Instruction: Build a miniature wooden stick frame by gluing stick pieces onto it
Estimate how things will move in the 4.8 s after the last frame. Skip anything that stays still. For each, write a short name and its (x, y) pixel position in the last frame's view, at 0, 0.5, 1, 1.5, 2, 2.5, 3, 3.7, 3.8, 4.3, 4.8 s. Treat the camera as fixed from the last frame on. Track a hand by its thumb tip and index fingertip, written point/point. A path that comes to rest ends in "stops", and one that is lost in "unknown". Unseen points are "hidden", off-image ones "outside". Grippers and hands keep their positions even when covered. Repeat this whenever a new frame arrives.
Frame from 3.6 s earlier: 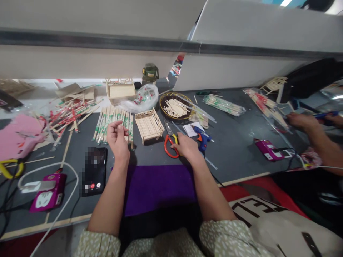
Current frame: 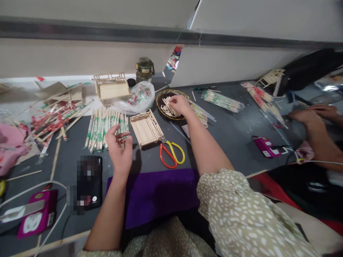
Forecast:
short wooden stick: hidden hidden hidden hidden hidden (170, 133) (150, 141) stops
left hand: (130, 136)/(120, 127) (131, 136)/(123, 127) (130, 136)/(123, 127) (131, 136)/(125, 128) (131, 139)/(130, 131) (142, 147)/(143, 133) (143, 146)/(141, 137) (144, 141)/(144, 141) stops
right hand: (170, 105)/(168, 105) (172, 109)/(166, 106) (169, 103)/(165, 102) (167, 103)/(164, 100) (172, 112)/(170, 113) (172, 134)/(174, 130) (154, 140)/(157, 143) (150, 137)/(154, 144) (150, 137)/(154, 144) (149, 134)/(152, 142) (150, 137)/(151, 142)

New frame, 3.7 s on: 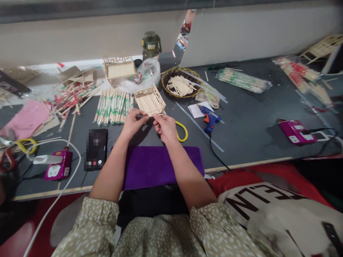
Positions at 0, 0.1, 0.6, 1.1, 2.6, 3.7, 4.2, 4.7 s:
right hand: (151, 112)/(155, 119) (152, 112)/(155, 119) (151, 109)/(153, 117) (152, 113)/(152, 117) (154, 112)/(154, 117) (167, 110)/(169, 103) (160, 111)/(158, 111) (158, 110)/(158, 111)

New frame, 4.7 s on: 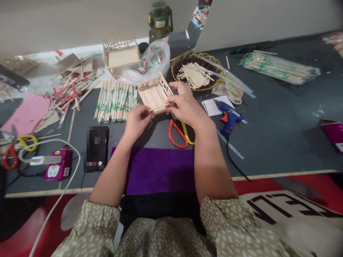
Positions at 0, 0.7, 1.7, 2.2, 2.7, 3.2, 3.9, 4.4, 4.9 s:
short wooden stick: (160, 108) (160, 108) (199, 70) hidden hidden hidden hidden hidden hidden
short wooden stick: hidden hidden hidden hidden (206, 72) (156, 109) stops
right hand: (165, 106)/(164, 107) (167, 107)/(164, 108) (199, 75)/(196, 71) (184, 77)/(181, 79) (195, 77)/(196, 79) (154, 112)/(155, 113) stops

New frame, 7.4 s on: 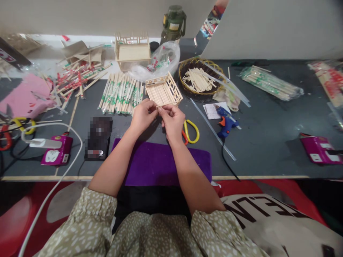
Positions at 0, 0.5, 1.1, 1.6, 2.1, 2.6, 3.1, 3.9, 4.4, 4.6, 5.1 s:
right hand: (158, 107)/(160, 109) (158, 107)/(160, 109) (159, 107)/(160, 108) (158, 106)/(160, 108) (160, 106)/(162, 107) (160, 107)/(162, 107) (169, 110)/(169, 112) (167, 106)/(168, 110) (168, 105)/(169, 109) stops

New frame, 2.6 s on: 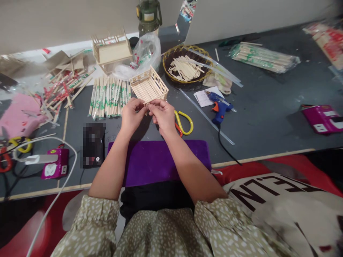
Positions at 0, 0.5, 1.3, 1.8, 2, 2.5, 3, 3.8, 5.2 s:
right hand: (148, 105)/(149, 104) (158, 106)/(157, 108) (155, 102)/(157, 106) (155, 101)/(157, 105) (156, 99)/(156, 105) (157, 99)/(156, 105) (157, 99)/(156, 105) (167, 99)/(168, 93) (165, 97)/(160, 96)

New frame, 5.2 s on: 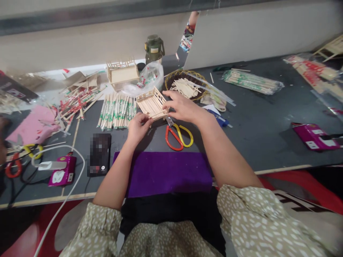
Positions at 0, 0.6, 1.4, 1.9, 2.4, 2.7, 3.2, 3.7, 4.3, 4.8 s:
short wooden stick: (158, 116) (158, 118) (176, 126) (174, 128) (170, 133) (161, 138) (147, 136) (159, 136) (161, 142) (162, 136)
short wooden stick: hidden hidden hidden hidden hidden hidden hidden (166, 135) (163, 143) (164, 137)
left hand: (151, 120)/(150, 123) (151, 120)/(149, 124) (148, 116)/(148, 113) (154, 113)/(157, 111) (165, 123)/(167, 115) (166, 137)/(163, 129) (151, 132)/(148, 136) (162, 136)/(160, 138) (165, 144)/(160, 140) (167, 144)/(161, 138)
right hand: (168, 113)/(163, 112) (159, 112)/(160, 119) (178, 117)/(179, 124) (173, 117)/(176, 126) (172, 124)/(174, 131) (176, 109)/(174, 114) unknown

